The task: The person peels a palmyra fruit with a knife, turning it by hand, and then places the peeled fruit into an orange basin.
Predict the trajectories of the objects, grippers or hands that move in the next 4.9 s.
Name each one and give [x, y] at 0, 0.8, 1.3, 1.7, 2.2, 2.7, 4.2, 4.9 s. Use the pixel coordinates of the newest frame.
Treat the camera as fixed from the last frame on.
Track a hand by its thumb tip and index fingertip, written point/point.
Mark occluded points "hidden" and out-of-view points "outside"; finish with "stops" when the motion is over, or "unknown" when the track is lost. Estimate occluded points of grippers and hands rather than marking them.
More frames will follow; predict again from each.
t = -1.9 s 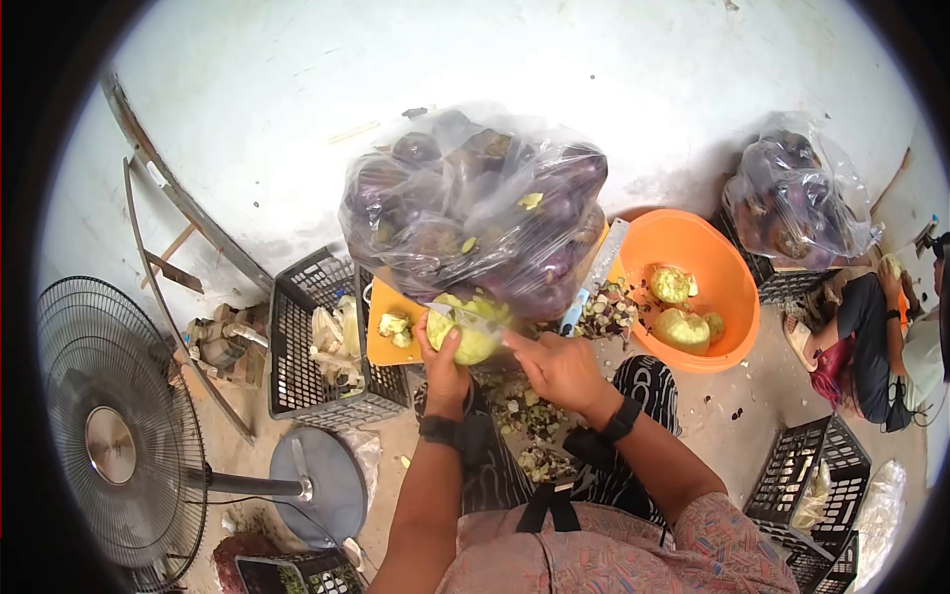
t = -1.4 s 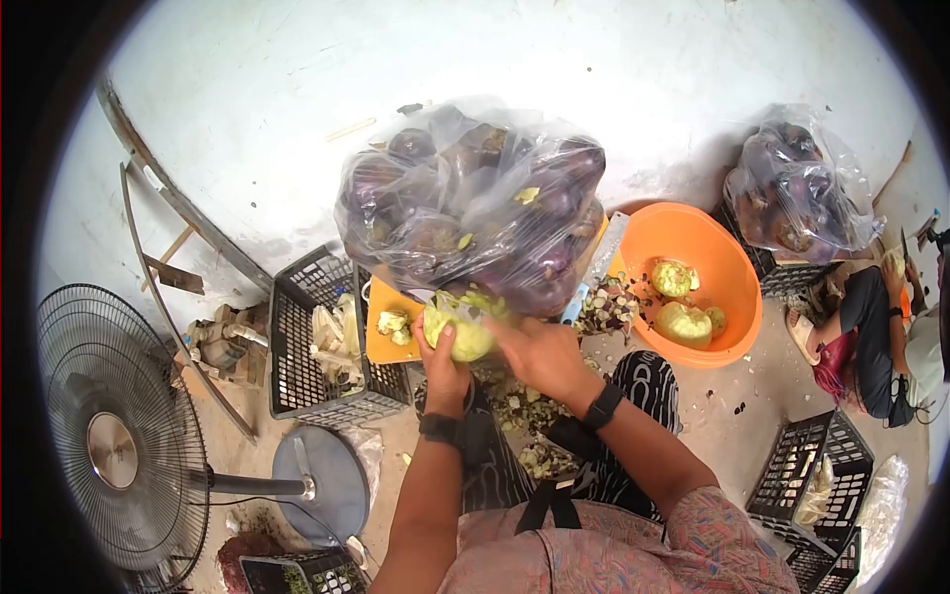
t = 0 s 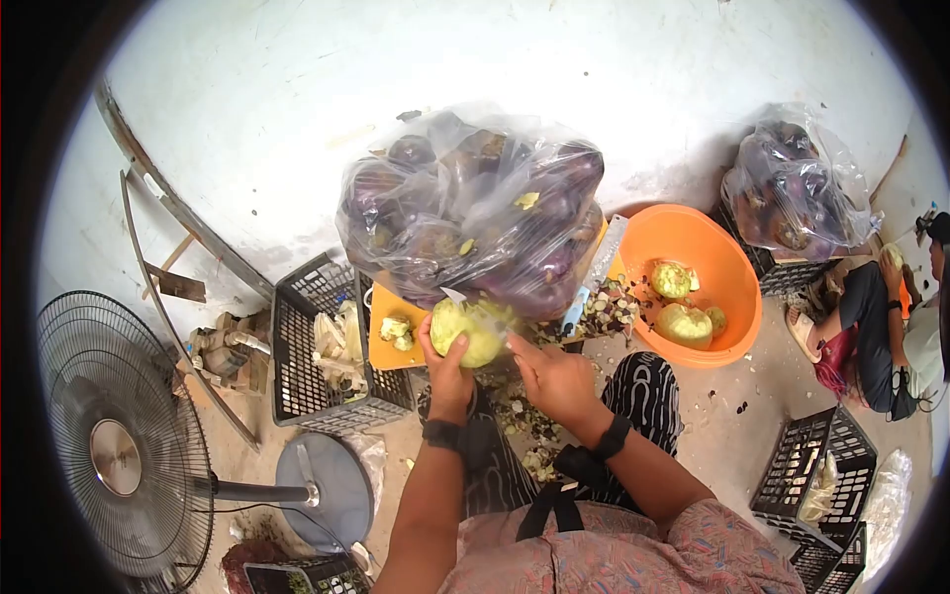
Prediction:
small pointed knife: [484, 319] [493, 316] [530, 331] [498, 342] [493, 327] [488, 320] [499, 335] [527, 315]
right hand: [520, 362]/[510, 335] [523, 357]/[516, 332] [551, 356]/[550, 336] [540, 383]/[534, 357] [527, 366]/[522, 339] [523, 362]/[516, 333] [532, 372]/[527, 346] [545, 348]/[548, 321]

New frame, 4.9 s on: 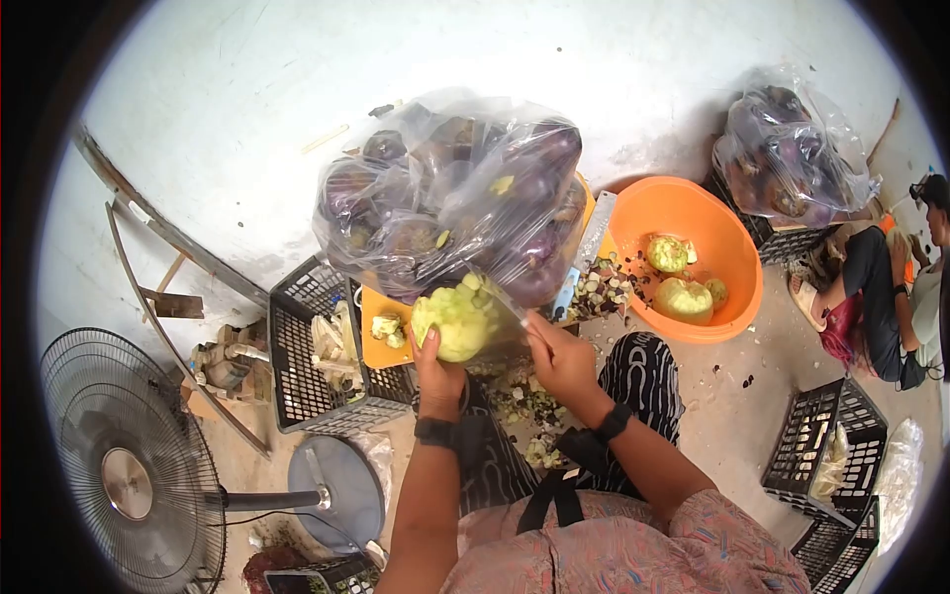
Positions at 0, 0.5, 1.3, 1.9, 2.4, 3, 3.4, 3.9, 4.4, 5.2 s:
small pointed knife: [509, 304] [489, 326] [485, 302] [472, 350] [491, 322] [481, 317] [484, 324] [476, 301] [489, 328] [466, 297]
right hand: [530, 338]/[530, 309] [526, 368]/[520, 341] [504, 333]/[504, 306] [516, 386]/[508, 362] [528, 368]/[524, 343] [513, 360]/[511, 335] [511, 365]/[509, 339] [496, 339]/[494, 313] [525, 371]/[521, 347] [493, 338]/[493, 312]

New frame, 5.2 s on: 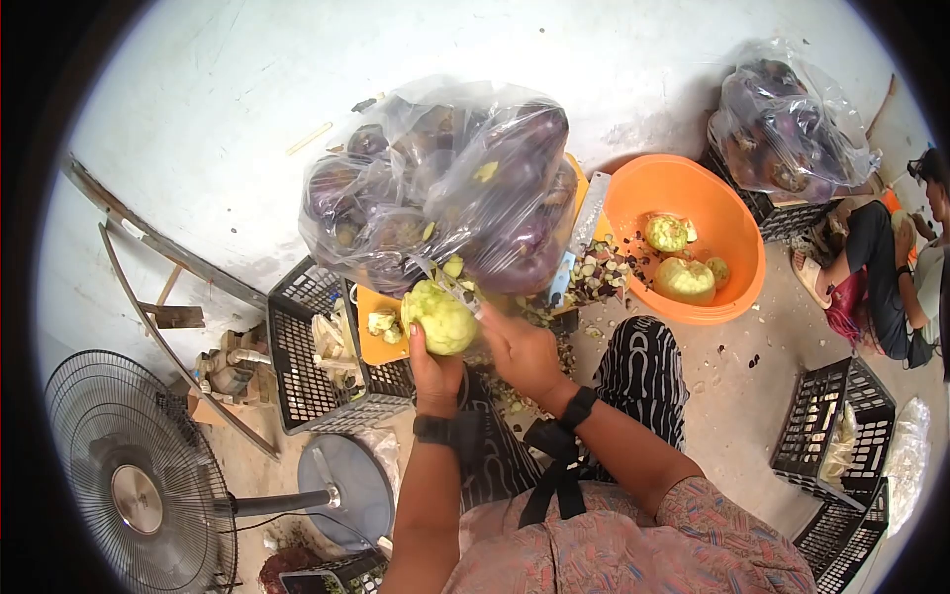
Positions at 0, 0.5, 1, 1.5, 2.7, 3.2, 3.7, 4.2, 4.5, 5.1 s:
small pointed knife: [454, 290] [475, 307] [475, 307] [470, 310] [480, 308] [480, 318] [478, 308] [474, 321] [477, 324] [460, 303]
right hand: [485, 330]/[483, 304] [508, 347]/[506, 319] [505, 349]/[503, 322] [504, 353]/[501, 326] [513, 347]/[512, 319] [514, 361]/[512, 334] [508, 354]/[505, 326] [509, 365]/[507, 339] [511, 365]/[507, 337] [492, 349]/[490, 320]

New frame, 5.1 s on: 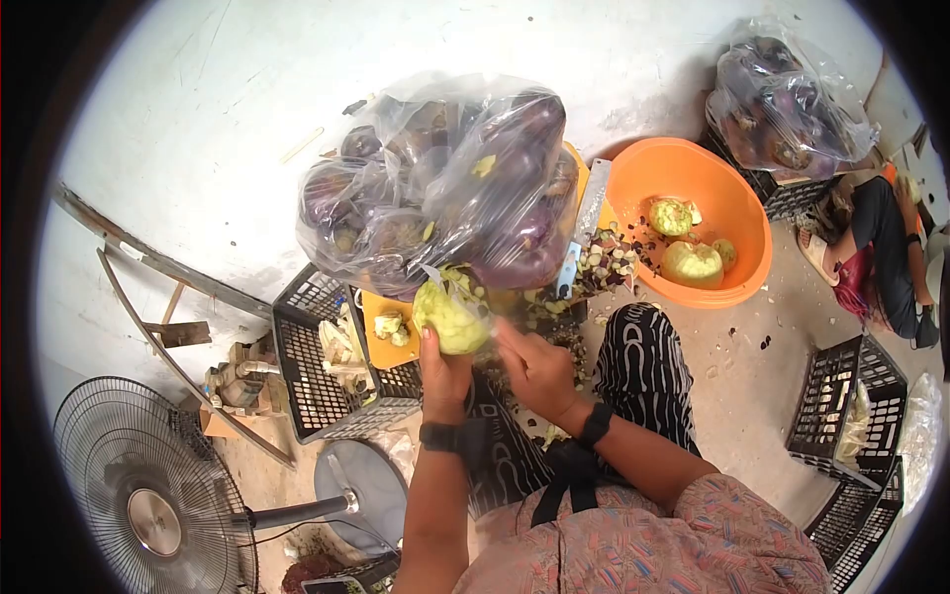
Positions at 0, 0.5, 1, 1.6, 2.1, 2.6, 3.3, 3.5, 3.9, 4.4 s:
small pointed knife: [466, 303] [479, 310] [477, 279] [479, 324] [477, 324] [472, 309] [478, 311] [473, 295] [479, 282] [462, 325]
right hand: [501, 348]/[497, 319] [513, 354]/[508, 328] [501, 316]/[500, 290] [518, 366]/[514, 339] [513, 367]/[510, 339] [505, 357]/[502, 328] [513, 357]/[512, 328] [505, 342]/[504, 314] [506, 320]/[506, 290] [508, 365]/[499, 337]

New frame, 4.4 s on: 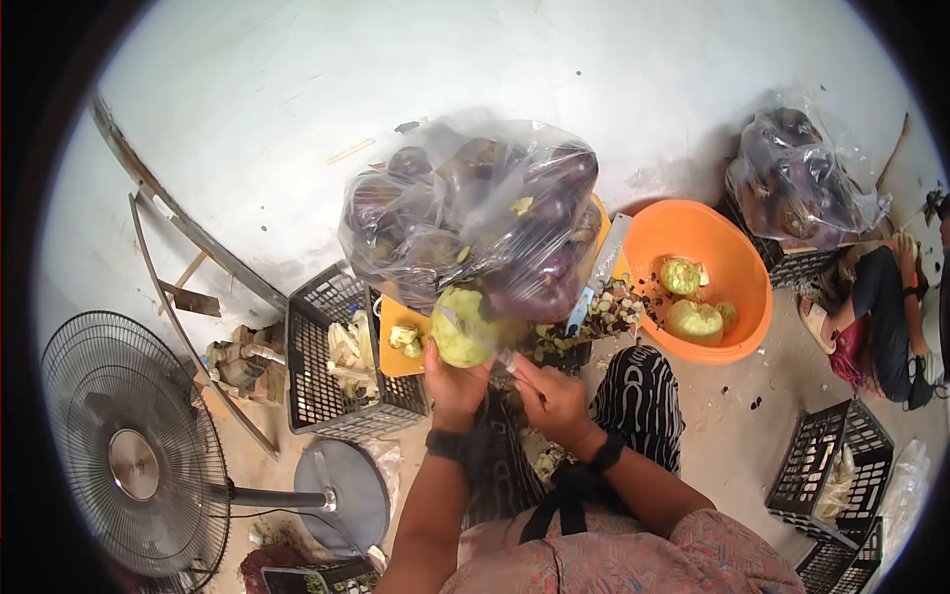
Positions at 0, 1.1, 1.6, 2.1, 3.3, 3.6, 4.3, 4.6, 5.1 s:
pale green peeled fruit: [463, 328] [443, 334] stops
small pointed knife: [484, 340] [466, 345] [460, 334] [475, 338] [464, 338] [458, 324] [465, 314] [475, 332] [468, 343]
left hand: [429, 337]/[457, 310] [406, 344]/[439, 313] stops
right hand: [519, 382]/[515, 355] [513, 380]/[500, 356] [501, 370]/[493, 345] [511, 380]/[505, 353] [506, 377]/[500, 350] [498, 364]/[492, 336] [500, 356]/[496, 329] [512, 369]/[509, 343] [505, 379]/[498, 354]

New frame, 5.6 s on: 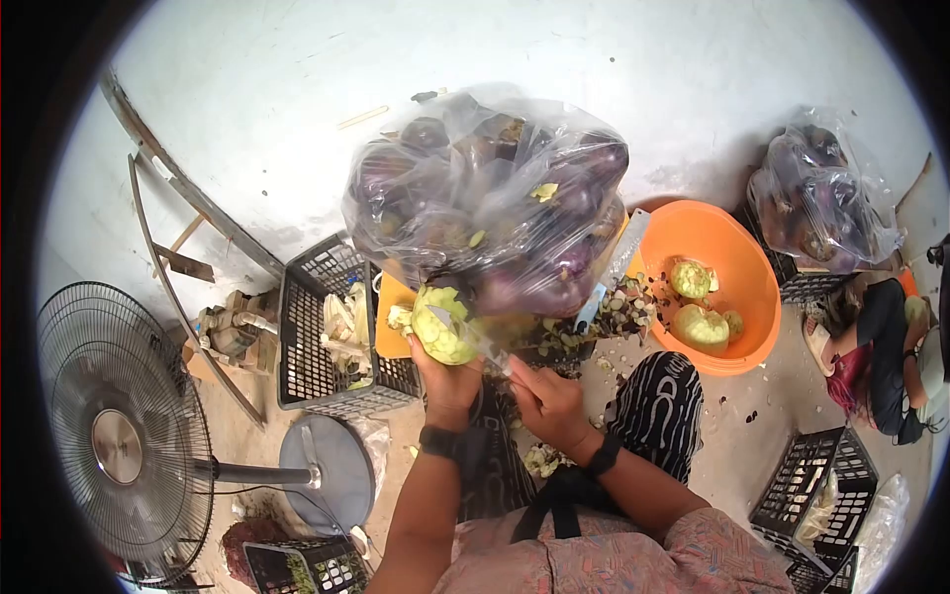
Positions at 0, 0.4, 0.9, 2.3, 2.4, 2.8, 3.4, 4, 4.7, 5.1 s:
small pointed knife: [477, 340] [475, 343] [474, 335] [466, 343] [468, 341] [472, 338] [469, 338] [472, 306] [467, 336] [467, 306]
right hand: [513, 383]/[511, 358] [514, 386]/[511, 360] [510, 378]/[509, 353] [514, 387]/[508, 362] [510, 388]/[508, 360] [510, 384]/[508, 356] [512, 382]/[510, 355] [505, 358]/[505, 331] [510, 383]/[507, 356] [499, 360]/[499, 330]

